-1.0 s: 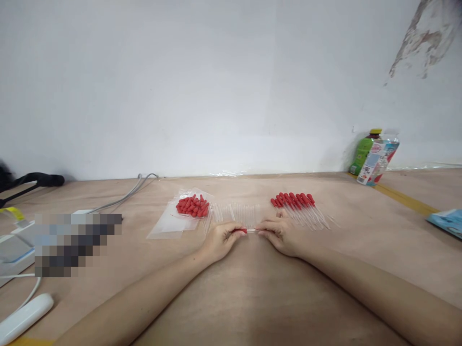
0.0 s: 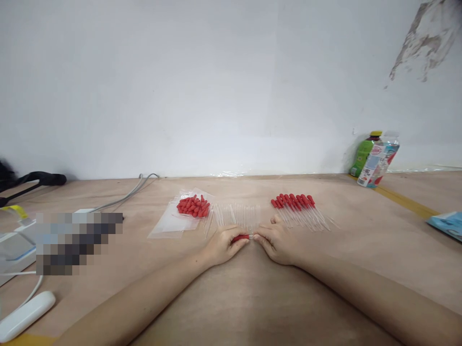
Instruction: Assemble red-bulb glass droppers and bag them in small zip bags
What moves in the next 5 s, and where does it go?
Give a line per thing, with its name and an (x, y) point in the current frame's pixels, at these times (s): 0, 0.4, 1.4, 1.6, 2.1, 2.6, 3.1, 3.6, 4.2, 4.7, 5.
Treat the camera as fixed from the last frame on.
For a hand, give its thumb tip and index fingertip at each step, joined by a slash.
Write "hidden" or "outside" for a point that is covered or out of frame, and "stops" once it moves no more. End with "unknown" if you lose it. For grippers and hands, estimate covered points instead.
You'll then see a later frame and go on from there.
red rubber bulb: (242, 236) (249, 221) (287, 196) (287, 197) hidden hidden hidden hidden hidden hidden hidden
clear glass dropper tube: (256, 236) (266, 227) (293, 208) (293, 210) hidden hidden hidden hidden hidden hidden hidden
red rubber bulb: hidden hidden hidden hidden hidden hidden (231, 211) (240, 229) (243, 235) stops
clear glass dropper tube: hidden hidden hidden hidden hidden (260, 215) (268, 214) (256, 229) (257, 234) stops
left hand: (247, 240)/(251, 239) (243, 233)/(247, 219) (242, 236)/(246, 233) (242, 236)/(245, 233) (223, 212)/(221, 210) (205, 196)/(198, 197) (233, 212)/(231, 212) (243, 231)/(246, 229) (245, 237)/(249, 237) stops
right hand: (257, 236)/(256, 242) (266, 223)/(266, 230) (294, 204)/(299, 217) (294, 206)/(300, 218) (264, 211)/(271, 219) (261, 213)/(263, 216) (269, 218)/(266, 214) (261, 235)/(257, 232) (261, 233)/(256, 237) (260, 233)/(259, 241) (260, 235)/(261, 245)

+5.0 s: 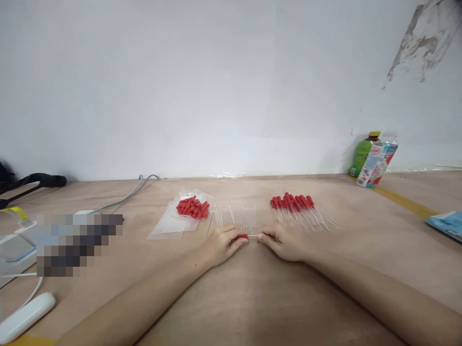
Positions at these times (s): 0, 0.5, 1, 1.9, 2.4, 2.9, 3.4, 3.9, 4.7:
red rubber bulb: (243, 236) (240, 237) (240, 236) (287, 197) hidden hidden hidden hidden hidden
clear glass dropper tube: (257, 235) (256, 236) (254, 236) (293, 209) hidden hidden hidden hidden hidden
red rubber bulb: hidden hidden hidden hidden hidden hidden (233, 217) (244, 237) (244, 232)
clear glass dropper tube: hidden hidden hidden hidden (254, 217) (254, 215) (272, 218) (263, 229) (261, 235)
left hand: (246, 240)/(248, 238) (246, 240)/(247, 240) (245, 240)/(248, 239) (241, 238)/(245, 233) (241, 239)/(244, 236) (209, 210)/(202, 211) (230, 220)/(227, 221) (248, 238)/(250, 237) (246, 235)/(250, 235)
right hand: (259, 236)/(261, 246) (260, 235)/(258, 240) (256, 235)/(259, 246) (286, 205)/(293, 216) (255, 211)/(259, 214) (253, 208)/(256, 214) (276, 222)/(270, 218) (269, 233)/(263, 232) (267, 236)/(259, 236)

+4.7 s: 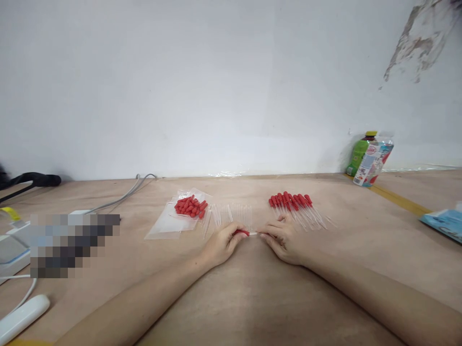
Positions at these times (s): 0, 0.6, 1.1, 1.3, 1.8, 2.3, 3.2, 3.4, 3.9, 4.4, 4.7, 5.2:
red rubber bulb: (243, 232) (241, 231) (241, 232) (242, 234) (243, 235) (246, 235) (245, 234) (244, 236) (243, 239) (241, 238) (274, 194) (289, 196)
clear glass dropper tube: (259, 234) (258, 232) (257, 232) (258, 234) (257, 235) (260, 235) (261, 234) (259, 235) (256, 240) (256, 238) (284, 206) (295, 210)
left hand: (245, 234)/(248, 234) (244, 234)/(247, 231) (245, 235)/(248, 234) (247, 238)/(250, 234) (247, 238)/(250, 234) (243, 238)/(248, 237) (244, 238)/(247, 234) (250, 244)/(251, 229) (250, 241)/(247, 248) (250, 244)/(249, 235) (243, 241)/(245, 224) (243, 241)/(245, 232)
right hand: (265, 235)/(258, 235) (263, 234)/(257, 236) (264, 233)/(260, 236) (262, 234)/(261, 239) (257, 234)/(259, 241) (262, 235)/(264, 239) (264, 235)/(263, 238) (261, 237)/(259, 240) (259, 239)/(262, 244) (259, 240)/(259, 241) (282, 203)/(283, 208) (294, 205)/(294, 207)

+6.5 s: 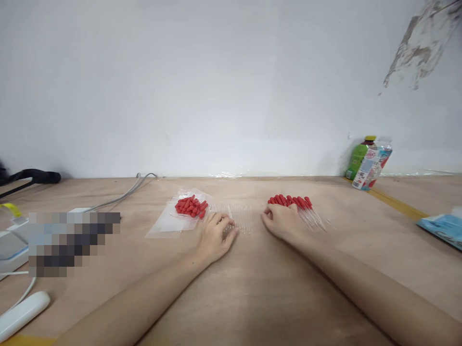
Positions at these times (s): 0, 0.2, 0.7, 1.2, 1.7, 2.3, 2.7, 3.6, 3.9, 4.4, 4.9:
clear glass dropper tube: hidden (251, 218) (252, 215) (264, 219) (263, 220) (258, 227) (257, 229) (256, 232) (257, 233) stops
left hand: (235, 229)/(234, 226) (221, 217)/(220, 215) (205, 202)/(202, 205) (204, 202)/(204, 202) (236, 235)/(236, 238) (242, 229)/(243, 229) (245, 232)/(245, 227) (246, 237)/(248, 234) stops
right hand: (265, 212)/(267, 217) (251, 211)/(257, 215) (253, 208)/(255, 215) (266, 220)/(266, 221) (267, 222)/(262, 221) (262, 230)/(258, 229) (260, 234)/(256, 233) (261, 235)/(252, 232) (262, 234)/(258, 235) (257, 235)/(255, 239) (253, 235)/(256, 244)

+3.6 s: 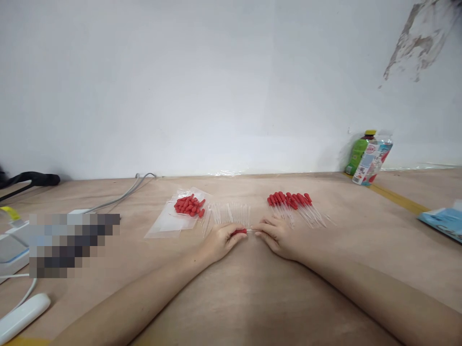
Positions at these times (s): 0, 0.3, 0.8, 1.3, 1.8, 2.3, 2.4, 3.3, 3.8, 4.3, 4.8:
red rubber bulb: (241, 231) (239, 231) (240, 233) (239, 233) (266, 197) (266, 201) stops
clear glass dropper tube: (256, 230) (256, 231) (255, 232) (254, 233) (274, 211) (271, 214) (269, 214) hidden hidden hidden hidden
clear glass dropper tube: hidden hidden hidden hidden hidden hidden hidden (247, 216) (268, 219) (259, 233) (259, 234)
left hand: (245, 235)/(247, 232) (244, 234)/(246, 231) (245, 237)/(247, 234) (245, 236)/(248, 234) (239, 235)/(242, 227) (239, 235)/(243, 229) (239, 235)/(242, 228) (203, 210)/(198, 214) (240, 235)/(241, 235) (245, 233)/(246, 235) (246, 234)/(249, 234)
right hand: (260, 233)/(252, 231) (262, 232)/(258, 233) (256, 233)/(255, 237) (253, 233)/(256, 242) (270, 202)/(278, 215) (268, 205)/(273, 213) (266, 205)/(271, 211) (246, 210)/(250, 215) (271, 220)/(271, 221) (266, 236)/(262, 237) (264, 236)/(259, 236)

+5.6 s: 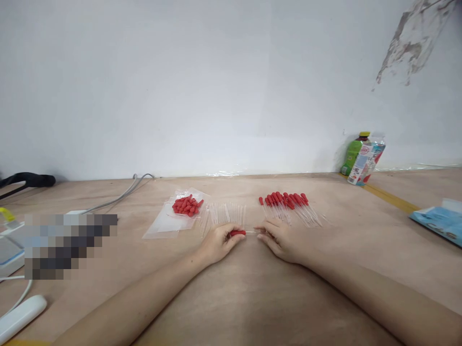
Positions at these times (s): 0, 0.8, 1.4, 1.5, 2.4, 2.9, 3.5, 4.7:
red rubber bulb: (239, 233) (239, 237) (260, 202) (264, 196) stops
clear glass dropper tube: (256, 232) (254, 237) (274, 212) (275, 208) hidden hidden hidden hidden
clear glass dropper tube: hidden hidden hidden hidden (244, 215) (246, 214) (256, 220) (251, 227)
left hand: (244, 236)/(245, 234) (245, 240)/(246, 239) (239, 237)/(240, 230) (240, 238)/(240, 239) (242, 237)/(246, 230) (203, 203)/(199, 202) (203, 199)/(200, 198) (238, 228)/(242, 226)
right hand: (261, 235)/(255, 233) (257, 237)/(257, 242) (271, 210)/(276, 221) (273, 204)/(277, 216) (245, 210)/(251, 215) (247, 210)/(251, 216) (260, 222)/(263, 225) (255, 231)/(252, 230)

